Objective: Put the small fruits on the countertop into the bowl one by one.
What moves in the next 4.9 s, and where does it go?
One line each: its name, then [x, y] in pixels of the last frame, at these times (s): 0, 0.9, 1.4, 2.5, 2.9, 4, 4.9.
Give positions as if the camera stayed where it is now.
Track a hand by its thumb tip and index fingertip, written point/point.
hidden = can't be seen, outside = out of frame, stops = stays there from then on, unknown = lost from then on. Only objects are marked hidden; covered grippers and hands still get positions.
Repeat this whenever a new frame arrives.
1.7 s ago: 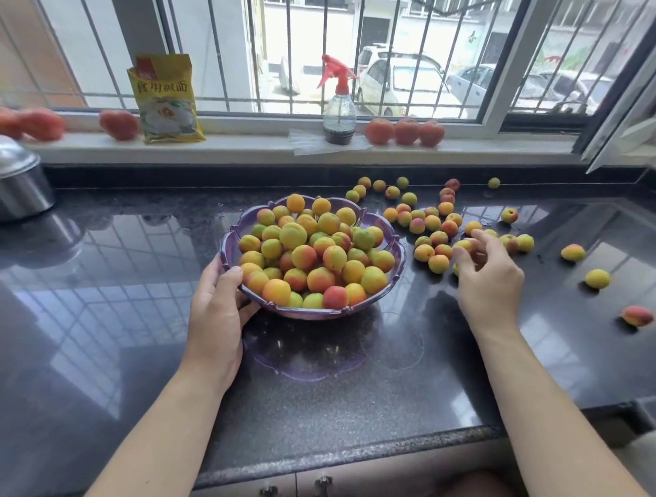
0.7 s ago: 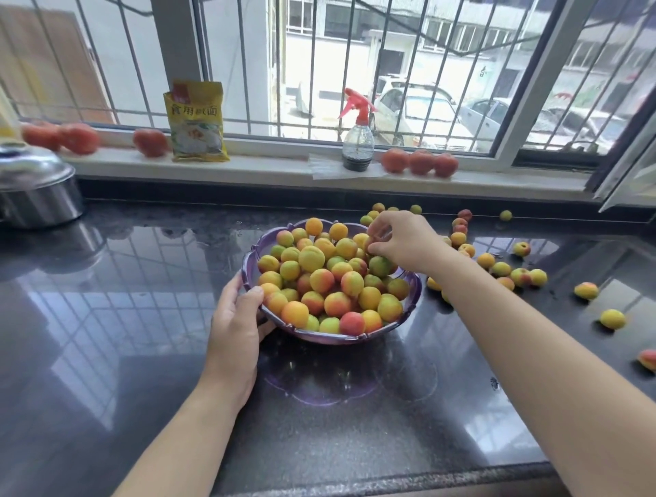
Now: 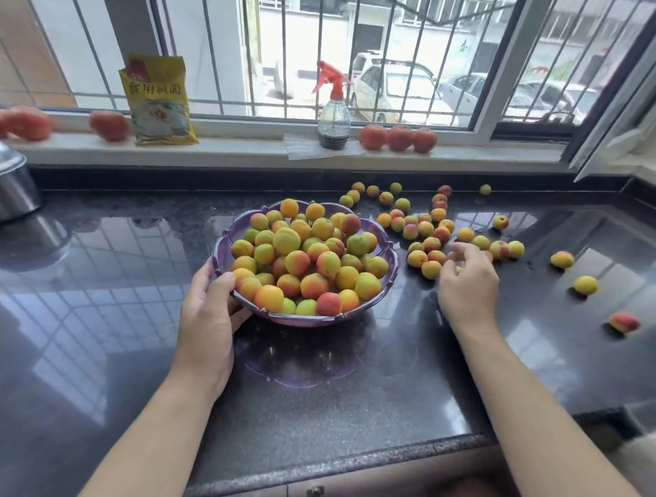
yellow-orange apricot: [432, 270] [437, 253] [303, 215] hidden hidden hidden hidden
yellow-green apricot: [444, 273] [444, 273] [444, 273] [444, 273] [460, 272] hidden hidden
left hand: [230, 269]/[236, 249] [231, 270]/[237, 249] [231, 268]/[231, 248] [231, 271]/[237, 250] [231, 271]/[239, 249] [228, 272]/[227, 249] [231, 239]/[234, 216]
right hand: [451, 259]/[449, 246] [427, 251]/[435, 244] [306, 212]/[313, 205] [481, 268]/[474, 262] [450, 267]/[458, 258] [248, 253]/[258, 258] [378, 195]/[367, 197]

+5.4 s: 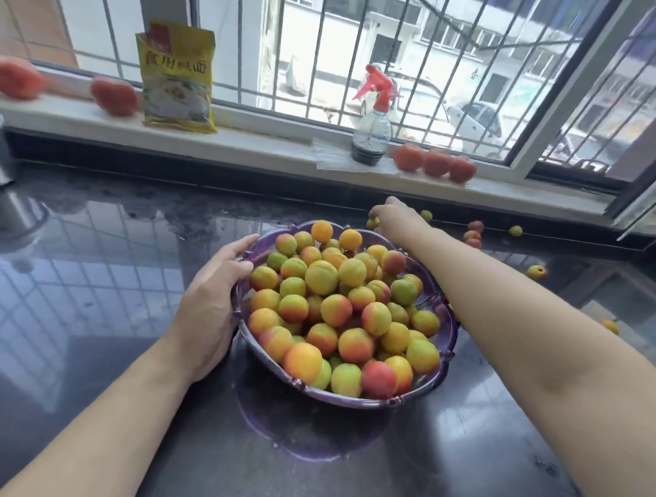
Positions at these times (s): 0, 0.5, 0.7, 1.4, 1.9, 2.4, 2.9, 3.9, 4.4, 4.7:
green apricot with red blush: [372, 223] [371, 212] [378, 188] [302, 323] stops
pink and yellow apricot: [458, 311] [458, 311] [458, 311] [458, 311] [458, 311] [458, 309] [481, 292] [342, 373] stops
right hand: [376, 230]/[370, 219] [370, 213]/[372, 199] [377, 193]/[377, 174] [292, 324]/[289, 306] [491, 311]/[482, 305] [448, 310]/[465, 305] [476, 291]/[479, 274] [492, 286]/[481, 278] [470, 302]/[486, 301] [472, 307]/[480, 304]

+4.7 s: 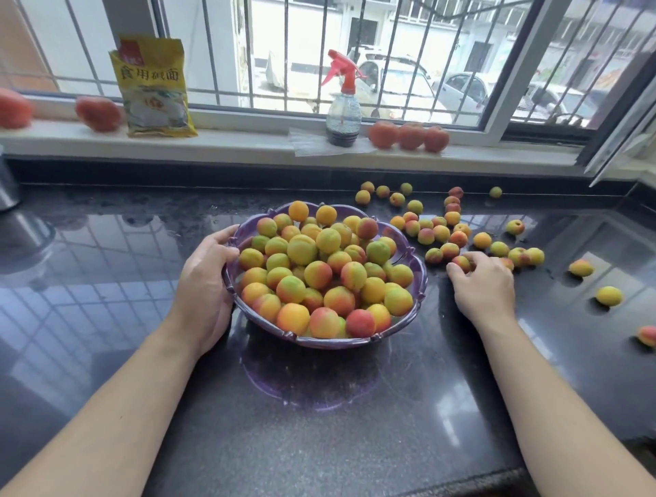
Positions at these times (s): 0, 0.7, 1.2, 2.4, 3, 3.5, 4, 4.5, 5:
red apricot with green patch: [460, 264] [333, 264] [320, 293] [284, 294] stops
yellow apricot with red blush: [363, 198] [363, 198] [363, 198] [363, 198] [362, 195] [367, 187] [308, 190] [296, 216] [298, 219]
left hand: [235, 256]/[243, 234] [238, 255]/[246, 232] [237, 256]/[245, 230] [197, 252]/[202, 220] [181, 243]/[202, 226] [183, 241]/[202, 229] [187, 242]/[208, 229] [186, 242]/[210, 230] [189, 242]/[213, 229]
right hand: [450, 263]/[459, 260] [335, 273]/[319, 248] [320, 293]/[300, 275] [397, 207]/[384, 202] [357, 212]/[355, 202] [366, 188]/[367, 180] [320, 185]/[293, 177] [294, 208]/[285, 208] [322, 172]/[317, 177]

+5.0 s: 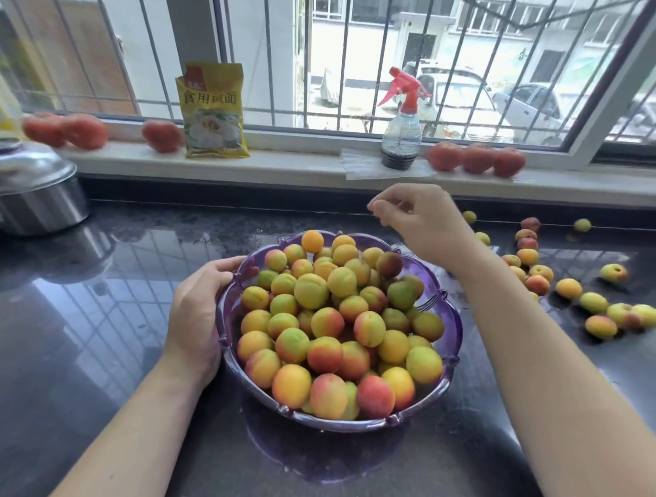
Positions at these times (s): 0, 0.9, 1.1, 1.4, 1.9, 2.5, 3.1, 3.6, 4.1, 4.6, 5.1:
golden yellow apricot: [416, 216] [407, 214] [412, 194] [378, 216] [312, 242] [313, 248] stops
red and orange apricot: [440, 221] [440, 221] [440, 221] [440, 221] [440, 221] [440, 221] [437, 219] [421, 204] [355, 200] [307, 252] [302, 265]
right hand: [376, 204]/[371, 209] [408, 213]/[413, 206] [410, 192]/[408, 180] [378, 225]/[367, 200] [306, 245]/[302, 230] [307, 227]/[315, 216] [445, 231]/[433, 216] [415, 206]/[410, 202] [353, 207]/[341, 187] [311, 254]/[284, 239] [307, 253]/[275, 234]

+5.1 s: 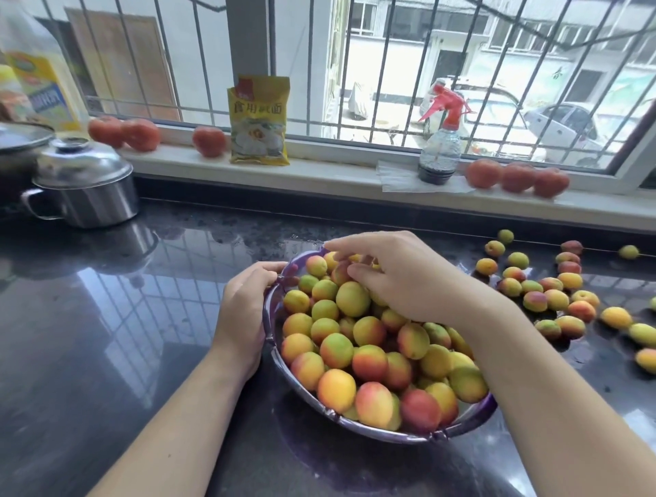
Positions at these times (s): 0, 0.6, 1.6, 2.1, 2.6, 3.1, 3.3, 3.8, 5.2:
orange apricot: [486, 266] [486, 266] [469, 223] [345, 296] [344, 311] stops
red-green apricot: [547, 330] [547, 330] [547, 330] [547, 330] [547, 330] [547, 330] [547, 330] [547, 331] [369, 300]
left hand: [272, 277]/[298, 273] [273, 277]/[296, 272] [273, 277]/[296, 272] [274, 278]/[297, 274] [271, 276]/[297, 277] [275, 287]/[289, 256] [287, 300]/[291, 262] [274, 278]/[288, 263] [277, 291]/[290, 269]
right hand: [351, 262]/[321, 241] [543, 264]/[518, 252] [464, 224]/[456, 205] [346, 300]/[324, 279] [336, 317]/[322, 293] [563, 332]/[545, 309] [597, 332]/[589, 321] [544, 333]/[555, 325] [516, 307]/[504, 298]

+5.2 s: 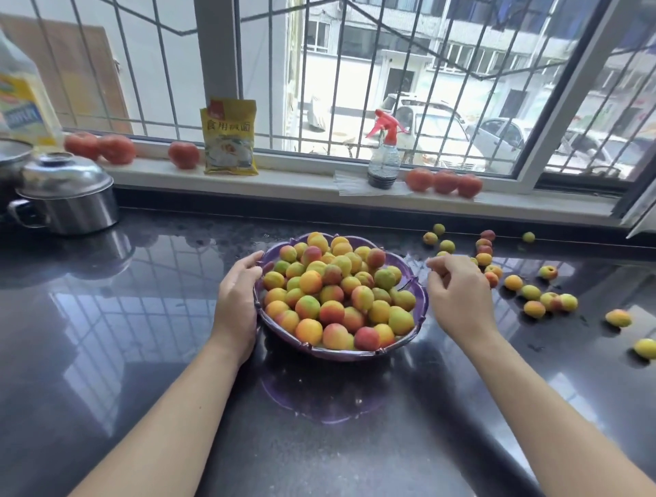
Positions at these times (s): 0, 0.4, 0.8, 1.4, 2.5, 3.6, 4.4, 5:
red and yellow apricot: [479, 289] [479, 289] [476, 291] [384, 277] [341, 291] stops
yellow apricot with pink blush: [440, 266] [440, 266] [440, 266] [440, 266] [440, 266] [436, 259] [376, 289] [372, 291]
right hand: [434, 272]/[427, 267] [479, 304]/[480, 292] [472, 291]/[486, 289] [383, 285]/[379, 257] [460, 291]/[462, 282] [429, 266]/[430, 245] [383, 285]/[383, 273] [434, 271]/[441, 256]

